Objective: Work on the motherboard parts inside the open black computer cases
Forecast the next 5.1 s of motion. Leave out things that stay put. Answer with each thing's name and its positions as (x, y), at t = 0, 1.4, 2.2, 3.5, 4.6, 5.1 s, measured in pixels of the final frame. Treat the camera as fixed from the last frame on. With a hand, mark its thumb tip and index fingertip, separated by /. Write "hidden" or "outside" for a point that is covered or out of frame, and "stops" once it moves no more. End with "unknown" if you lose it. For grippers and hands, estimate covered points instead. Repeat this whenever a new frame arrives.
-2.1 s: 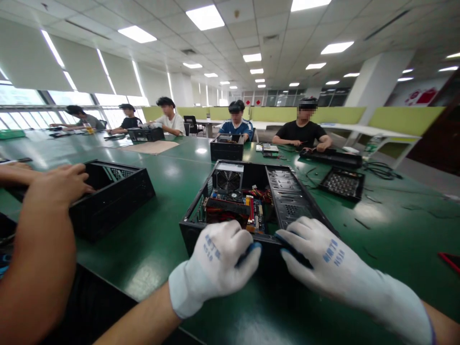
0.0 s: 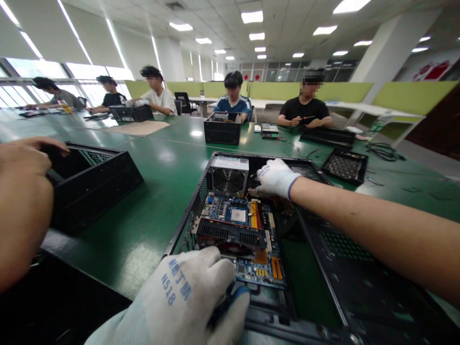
black computer case with blue motherboard: (280, 254) (313, 242) (305, 235) (304, 238) (302, 274) (222, 235)
left hand: (238, 288)/(226, 294) (237, 224)/(242, 215) (237, 219)/(238, 210) (239, 224)/(241, 211) (246, 203)/(240, 205) (217, 331)/(238, 292)
right hand: (254, 190)/(263, 182) (312, 209)/(304, 190) (310, 212)/(300, 192) (310, 213)/(299, 192) (352, 235)/(334, 202) (297, 200)/(283, 187)

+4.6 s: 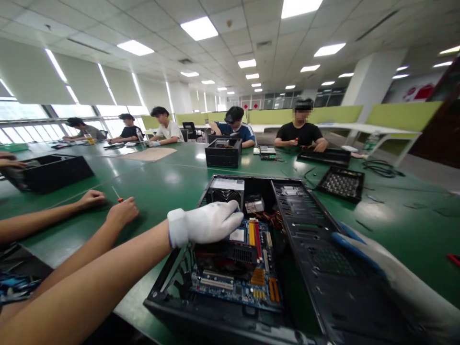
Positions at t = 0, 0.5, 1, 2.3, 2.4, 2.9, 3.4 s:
black computer case with blue motherboard: (259, 264) (223, 243) (157, 216) (111, 208) stops
black computer case with black motherboard: (224, 153) (224, 153) (224, 153) (224, 153) (224, 153) (224, 153) (207, 181)
left hand: (239, 220)/(235, 223) (206, 333)/(227, 300) (274, 287)/(274, 280) (248, 255)/(253, 252) (248, 253)/(252, 251) (227, 203)/(223, 191) (212, 188)/(210, 182)
right hand: (336, 249)/(317, 217) (285, 217)/(274, 205) (210, 202)/(206, 191) (265, 240)/(261, 230) (263, 239)/(261, 227) (261, 236)/(261, 225) (259, 236)/(259, 224)

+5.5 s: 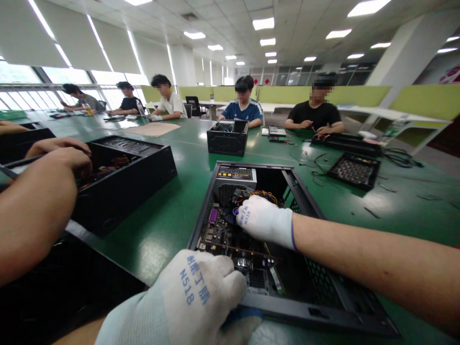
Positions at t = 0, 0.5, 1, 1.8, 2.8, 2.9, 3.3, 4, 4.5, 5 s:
black computer case with black motherboard: (270, 244) (265, 240) (269, 242) (277, 240) (297, 239) (298, 239) (295, 240) (291, 241) (290, 242) (288, 244)
round black CPU fan with blue label: (237, 212) (266, 210) (270, 198) (274, 198) stops
left hand: (250, 307)/(233, 305) (250, 311)/(241, 292) (245, 304)/(243, 301) (251, 286)/(251, 265) (233, 228)/(242, 214) (234, 226)/(242, 212) (235, 223)/(237, 215) stops
right hand: (246, 225)/(248, 226) (269, 224)/(270, 223) (267, 202)/(272, 201) (278, 201)/(284, 198) (299, 205)/(294, 208) (299, 204)/(294, 209) (298, 207)/(295, 210) stops

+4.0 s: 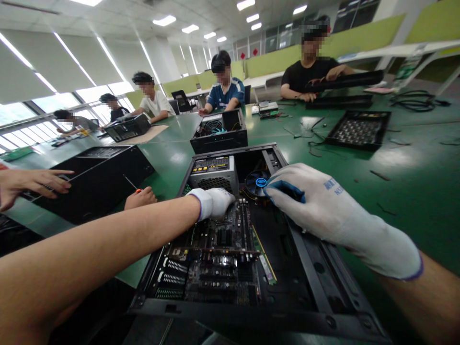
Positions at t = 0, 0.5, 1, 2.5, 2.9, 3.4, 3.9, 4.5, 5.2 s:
black computer case with black motherboard: (244, 240) (244, 241) (246, 242) (248, 246) (240, 252) (177, 250) (140, 210) (70, 199) (70, 199)
black computer case with green motherboard: (219, 132) (219, 132) (219, 132) (219, 132) (219, 132) (219, 132) (219, 132) (215, 136) (220, 145)
left hand: (223, 218)/(230, 208) (222, 219)/(230, 208) (223, 217)/(226, 208) (223, 224)/(227, 210) (226, 225)/(229, 206) (210, 231)/(204, 229) (260, 292)/(251, 283) (251, 231)/(244, 233) (244, 223)/(240, 225)
right hand: (267, 192)/(269, 194) (266, 192)/(270, 195) (267, 191)/(270, 197) (267, 191)/(270, 197) (266, 190)/(267, 191) (294, 201)/(278, 183) (193, 180)/(192, 176) (222, 149)/(230, 134) (224, 146)/(234, 142)

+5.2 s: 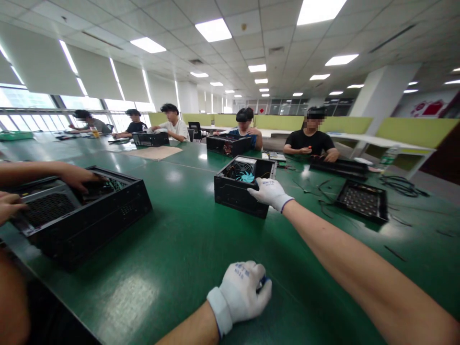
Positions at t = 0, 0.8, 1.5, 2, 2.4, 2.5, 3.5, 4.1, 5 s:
black computer case with green motherboard: (244, 186) (267, 243) (301, 313) (307, 336) (310, 344) (311, 344) outside outside (312, 341)
CPU fan with turquoise blades: (247, 178) (247, 178) (247, 178) (247, 178) (255, 235) (258, 259) (260, 260) (285, 256) (288, 236)
left hand: (268, 282)/(261, 283) (278, 282)/(268, 286) outside outside outside outside outside outside outside
right hand: (248, 188)/(257, 186) (287, 269)/(299, 274) outside (313, 332)/(316, 301) unknown

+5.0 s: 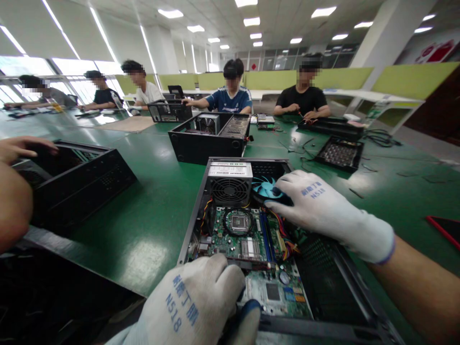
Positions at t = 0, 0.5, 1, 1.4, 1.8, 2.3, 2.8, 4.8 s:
black computer case with green motherboard: (262, 249) (262, 252) (265, 251) (266, 250) (265, 250) (265, 250) (266, 250) (252, 237)
CPU fan with turquoise blades: (267, 189) (279, 188) (286, 188) (287, 188) (288, 188) (287, 188) (288, 188) (268, 188)
left hand: (243, 303)/(242, 298) (251, 224)/(249, 215) (243, 231)/(245, 215) (240, 229)/(242, 218) (239, 228)/(238, 216) (238, 229)/(238, 216) (238, 228)/(238, 216) (250, 233)/(246, 222)
right hand: (268, 203)/(279, 196) (278, 204)/(281, 199) (279, 205)/(284, 202) (279, 206)/(285, 204) (279, 206)/(285, 203) (279, 206)/(284, 203) (281, 206)/(284, 204) (311, 223)/(304, 198)

